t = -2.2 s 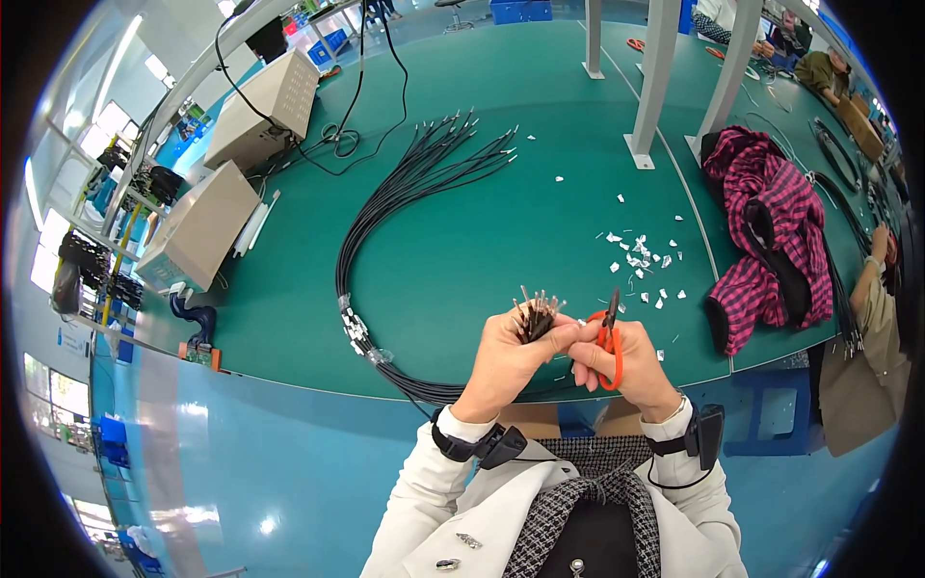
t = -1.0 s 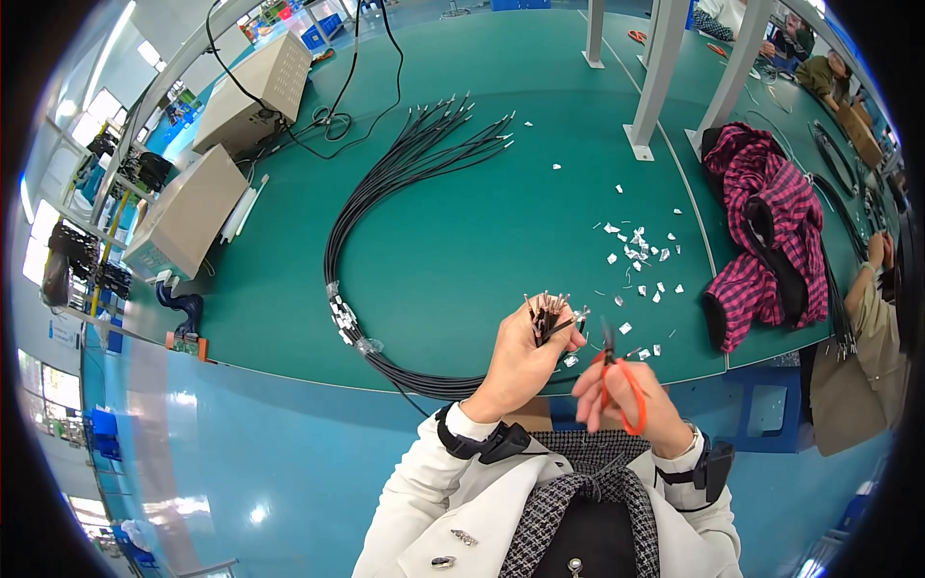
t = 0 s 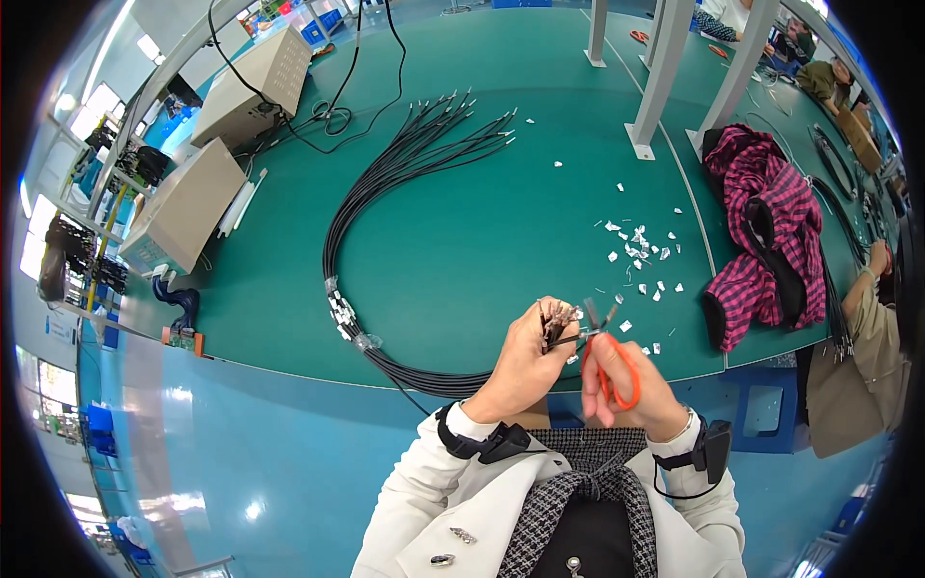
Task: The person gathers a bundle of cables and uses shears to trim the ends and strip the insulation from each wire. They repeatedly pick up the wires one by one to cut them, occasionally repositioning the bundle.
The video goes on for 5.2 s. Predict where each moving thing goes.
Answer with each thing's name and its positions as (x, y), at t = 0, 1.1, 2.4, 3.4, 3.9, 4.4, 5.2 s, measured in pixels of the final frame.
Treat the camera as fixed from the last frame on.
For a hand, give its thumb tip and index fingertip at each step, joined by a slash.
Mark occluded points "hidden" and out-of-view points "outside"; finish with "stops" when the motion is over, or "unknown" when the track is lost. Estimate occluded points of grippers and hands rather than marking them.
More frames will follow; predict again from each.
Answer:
orange-handled shears: (607, 353) (630, 305) (615, 361) (646, 318) (647, 324) (647, 329) (600, 379)
right hand: (605, 336)/(588, 387) (616, 299)/(606, 319) (594, 352)/(589, 372) (606, 326)/(598, 319) (612, 332)/(604, 322) (616, 334)/(606, 330) (577, 377)/(577, 397)

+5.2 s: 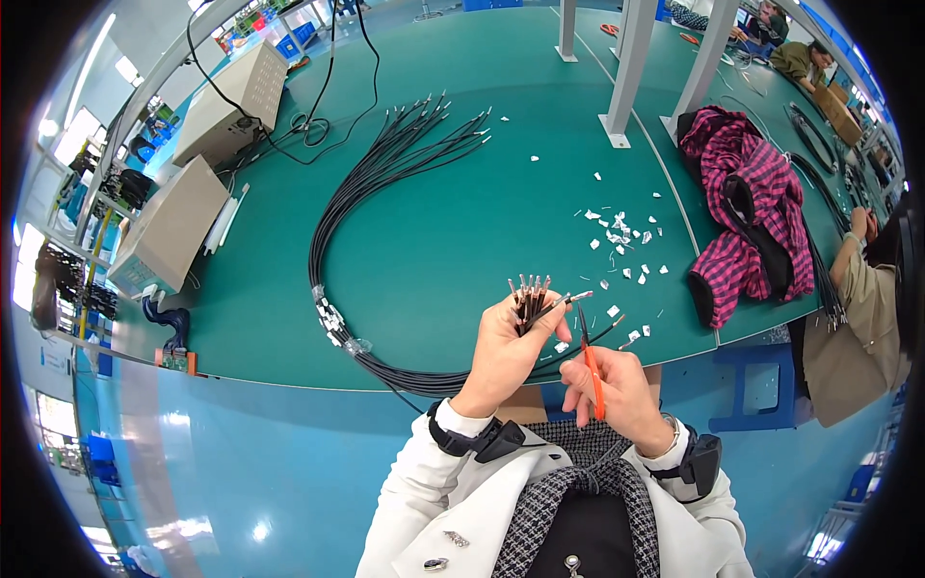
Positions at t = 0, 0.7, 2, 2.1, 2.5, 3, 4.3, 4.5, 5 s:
orange-handled shears: (591, 364) (589, 360) (616, 307) (620, 304) (621, 311) (614, 322) (581, 347) (594, 342) (610, 309)
left hand: (562, 306)/(566, 312) (562, 309)/(566, 314) (556, 313)/(565, 323) (562, 315)/(568, 326) (561, 325)/(567, 338) (560, 308)/(568, 314) (551, 304)/(560, 307) (548, 303)/(561, 310) (558, 319)/(568, 332)
right hand: (569, 364)/(570, 385) (565, 361)/(574, 375) (580, 320)/(580, 321) (586, 313)/(579, 307) (589, 322)/(584, 320) (588, 330)/(584, 340) (567, 351)/(585, 355) (580, 338)/(590, 338) (586, 314)/(576, 305)

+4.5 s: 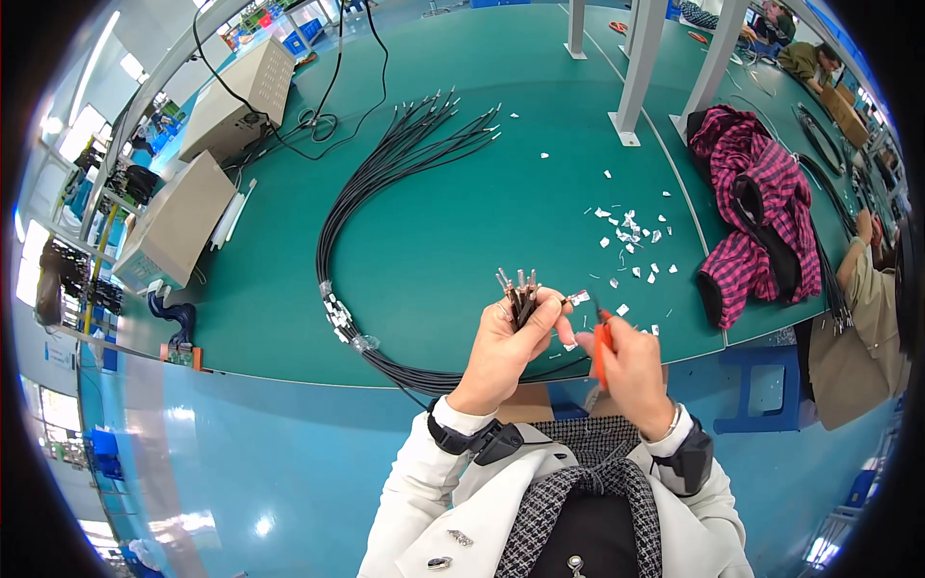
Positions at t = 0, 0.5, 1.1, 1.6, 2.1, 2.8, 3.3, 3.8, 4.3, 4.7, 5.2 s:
orange-handled shears: (601, 340) (618, 307) (620, 348) (633, 291) (621, 304) (609, 315) (616, 321) (602, 365) (614, 330) (625, 287) (626, 286)
left hand: (556, 301)/(569, 307) (566, 316)/(575, 330) (562, 305)/(572, 319) (573, 317)/(575, 315) (562, 308)/(562, 305) (566, 318)/(563, 315) (563, 313)/(563, 318) (565, 319)/(567, 325) (563, 320)/(564, 331) (575, 324)/(581, 323) (573, 319)/(576, 320)
right hand: (588, 336)/(598, 336) (594, 311)/(584, 303) (600, 330)/(592, 328) (611, 301)/(596, 301) (589, 314)/(577, 314) (582, 322)/(578, 324) (595, 325)/(587, 334) (593, 358)/(575, 392) (619, 320)/(593, 370) (600, 294)/(597, 310) (595, 295)/(593, 304)

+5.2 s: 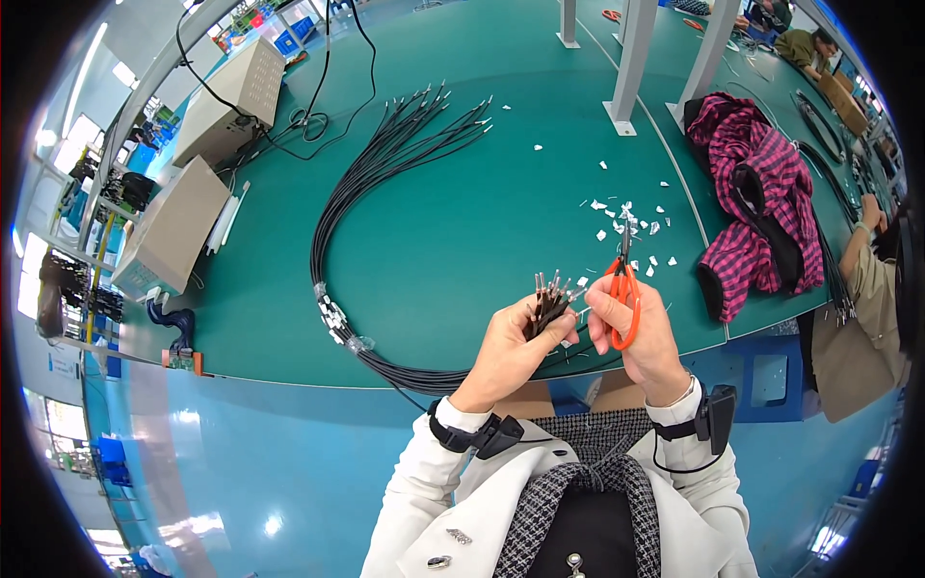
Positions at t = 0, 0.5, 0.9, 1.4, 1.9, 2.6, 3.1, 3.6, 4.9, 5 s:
orange-handled shears: (624, 283) (621, 281) (621, 285) (621, 286) (619, 285) (595, 351) (594, 348) (590, 344) (600, 307) (599, 310)
left hand: (571, 317)/(574, 318) (570, 314)/(571, 318) (565, 311)/(566, 311) (567, 310)/(566, 307) (565, 306)/(565, 307) (565, 317)/(564, 306) (566, 316)/(564, 307) (555, 310)/(556, 306) (554, 320)/(548, 319) (553, 319)/(548, 321)
right hand: (593, 293)/(591, 302) (589, 289)/(587, 291) (591, 291)/(588, 294) (592, 289)/(587, 296) (595, 288)/(587, 297) (575, 343)/(568, 352) (565, 342)/(578, 352) (562, 339)/(580, 341) (575, 314)/(564, 309) (574, 314)/(564, 309)

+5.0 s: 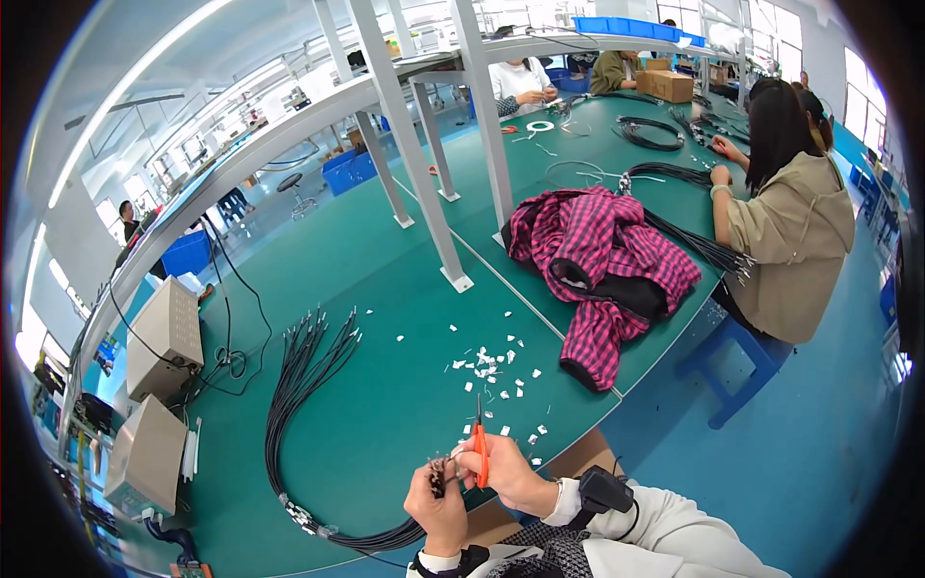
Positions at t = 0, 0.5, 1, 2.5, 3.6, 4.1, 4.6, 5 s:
orange-handled shears: (480, 444) (470, 444) (498, 476) (486, 471) (460, 449) (450, 454) (488, 446) (485, 450)
left hand: (448, 465)/(445, 469) (440, 467)/(439, 470) (443, 460)/(443, 456) (450, 460)/(450, 456) (435, 465)/(437, 465) (427, 464)/(431, 466) (452, 465)/(455, 458) (454, 466)/(459, 462)
right hand: (459, 456)/(453, 455) (453, 455)/(449, 458) (472, 477)/(484, 483) (458, 474)/(490, 477) (441, 456)/(438, 454) (442, 461)/(436, 459) (467, 452)/(464, 452) (464, 457)/(460, 456)

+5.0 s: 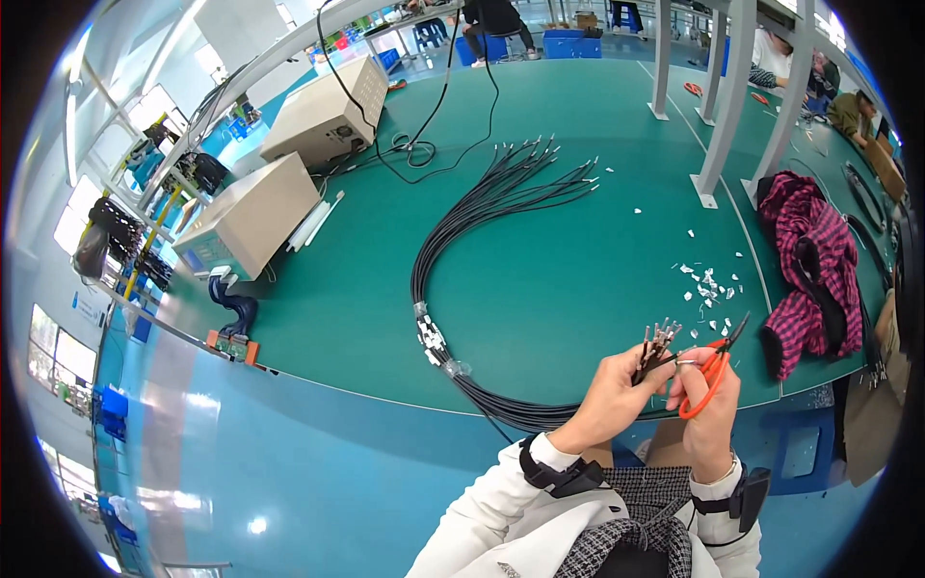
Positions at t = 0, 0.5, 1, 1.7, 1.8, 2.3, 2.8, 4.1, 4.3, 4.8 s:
bundle of black cables: (432, 340) (429, 339) (431, 342) (444, 336) (444, 338) (451, 337) (451, 337) (467, 342) (479, 345) (479, 337)
orange-handled shears: (713, 367) (717, 362) (717, 365) (669, 407) (666, 409) (660, 402) (655, 399) (680, 364) (684, 367) (688, 374)
left hand: (669, 367)/(669, 366) (674, 360)/(674, 369) (676, 364)/(675, 360) (655, 348)/(660, 343) (651, 347)/(658, 343) (650, 348)/(656, 343) (647, 347)/(654, 343) (650, 365)/(655, 368) (644, 362)/(651, 365) (669, 374)/(667, 380)
right hand: (690, 363)/(683, 360) (693, 360)/(686, 359) (698, 359)/(695, 355) (660, 394)/(648, 412) (655, 398)/(643, 420) (649, 395)/(640, 420) (642, 395)/(644, 412) (667, 360)/(663, 352) (669, 367)/(663, 360) (684, 393)/(686, 375)

